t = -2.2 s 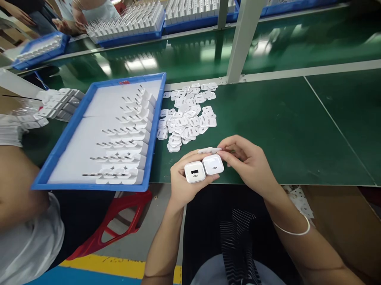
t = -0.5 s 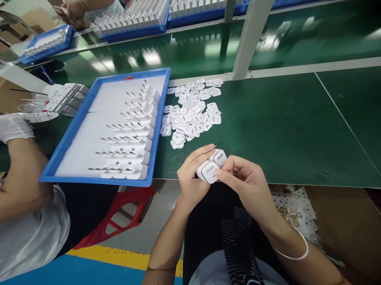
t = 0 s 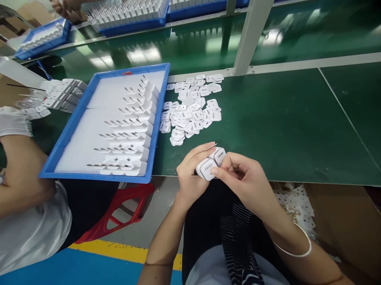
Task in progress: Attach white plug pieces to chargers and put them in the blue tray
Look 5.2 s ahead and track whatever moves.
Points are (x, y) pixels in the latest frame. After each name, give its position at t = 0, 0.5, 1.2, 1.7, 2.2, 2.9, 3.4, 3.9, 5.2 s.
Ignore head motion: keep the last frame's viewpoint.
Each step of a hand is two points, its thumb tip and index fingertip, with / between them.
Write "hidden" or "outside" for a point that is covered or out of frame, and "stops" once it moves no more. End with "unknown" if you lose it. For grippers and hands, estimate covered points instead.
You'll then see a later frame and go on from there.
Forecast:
pair of white chargers: (211, 164) (207, 162) (188, 137) hidden hidden hidden hidden hidden hidden
white square plug piece: (209, 169) (201, 165) (187, 138) hidden hidden hidden hidden hidden hidden
white charger: hidden hidden hidden hidden hidden hidden outside (235, 152) (237, 160)
left hand: (217, 161)/(217, 151) (214, 159)/(213, 149) (198, 142)/(194, 125) (125, 118)/(118, 107) unknown
right hand: (213, 169)/(233, 178) (200, 199)/(198, 163) (243, 168)/(241, 150) (246, 154)/(238, 150) (246, 154)/(237, 150) (249, 150)/(238, 147) outside (254, 155)/(265, 156) (267, 167)/(272, 165)

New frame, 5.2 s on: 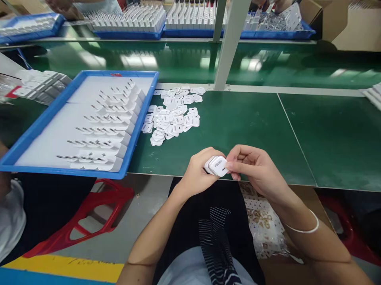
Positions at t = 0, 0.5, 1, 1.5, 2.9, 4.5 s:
white charger: (213, 165) (214, 167) (214, 167) (214, 167) (211, 165) (206, 152)
white square plug piece: (220, 166) (219, 166) (220, 166) (219, 165) (215, 162) (213, 145)
left hand: (223, 169)/(225, 165) (224, 169)/(227, 165) (225, 169)/(226, 165) (225, 169)/(227, 165) (223, 166)/(225, 163) (214, 157)/(211, 143)
right hand: (224, 167)/(230, 165) (221, 167)/(228, 165) (224, 165)/(230, 164) (223, 167)/(229, 165) (219, 162)/(230, 163) (243, 149)/(242, 155)

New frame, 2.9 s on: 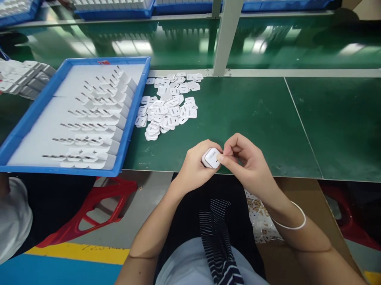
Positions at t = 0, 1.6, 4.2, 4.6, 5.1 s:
white charger: (210, 158) (206, 146) hidden hidden hidden
white square plug piece: (213, 158) (210, 140) hidden hidden hidden
white charger: hidden hidden (276, 119) (166, 166) (168, 162)
left hand: (222, 161)/(223, 158) (211, 153)/(208, 137) (148, 122)/(131, 75) (184, 167)/(176, 150) (185, 166)/(177, 147)
right hand: (217, 157)/(229, 158) (243, 142)/(242, 149) (257, 139)/(265, 109) (192, 117)/(190, 118) (199, 114)/(199, 115)

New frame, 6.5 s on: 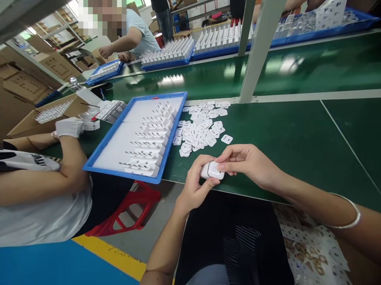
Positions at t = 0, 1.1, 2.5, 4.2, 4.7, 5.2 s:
white charger: hidden hidden hidden outside outside (218, 196)
left hand: (220, 181)/(218, 163) (209, 175)/(218, 165) (165, 106)/(155, 114) unknown
right hand: (216, 172)/(219, 166) (212, 170)/(224, 164) (215, 148)/(218, 161) (319, 95)/(322, 87) outside (223, 141)/(226, 138)

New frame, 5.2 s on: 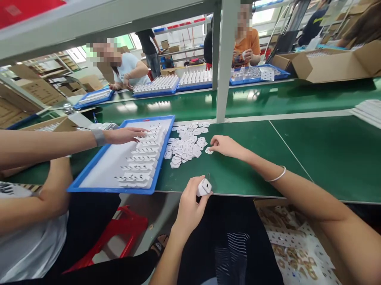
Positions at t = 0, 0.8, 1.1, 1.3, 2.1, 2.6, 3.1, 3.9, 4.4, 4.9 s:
white charger: (204, 188) (194, 169) (192, 165) (195, 164) (196, 165) (198, 165) (200, 166) stops
white square plug piece: (209, 150) (211, 149) (214, 147) (209, 160) (204, 169) (205, 169) stops
left hand: (207, 191)/(206, 179) (205, 173)/(200, 161) (198, 172)/(199, 160) (201, 174)/(200, 162) (208, 179)/(205, 165) (210, 181)/(206, 165) (211, 182)/(208, 167) (214, 185)/(211, 168) (214, 186)/(211, 167) (212, 185)/(208, 166)
right hand: (207, 153)/(209, 151) (212, 150)/(209, 151) (213, 150)/(211, 151) (209, 161)/(211, 157) (206, 172)/(205, 167) (205, 172)/(208, 164) (206, 177)/(211, 166) (207, 178)/(212, 168) (205, 174)/(211, 167) (205, 176)/(211, 166)

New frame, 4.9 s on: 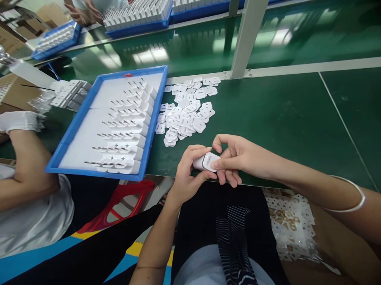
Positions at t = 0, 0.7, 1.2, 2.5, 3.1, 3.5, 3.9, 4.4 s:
white charger: (205, 162) (195, 164) (192, 169) hidden hidden hidden hidden hidden
white square plug piece: (211, 162) (196, 163) (192, 168) hidden hidden hidden hidden hidden
white charger: hidden hidden hidden hidden outside outside outside (192, 154)
left hand: (218, 179)/(212, 151) (197, 175)/(202, 153) (207, 168)/(202, 168) unknown
right hand: (207, 167)/(217, 151) (218, 122)/(216, 140) (219, 122)/(216, 136) (210, 132)/(211, 143) (207, 133)/(209, 142) (302, 66)/(301, 59) outside (207, 118)/(204, 117)

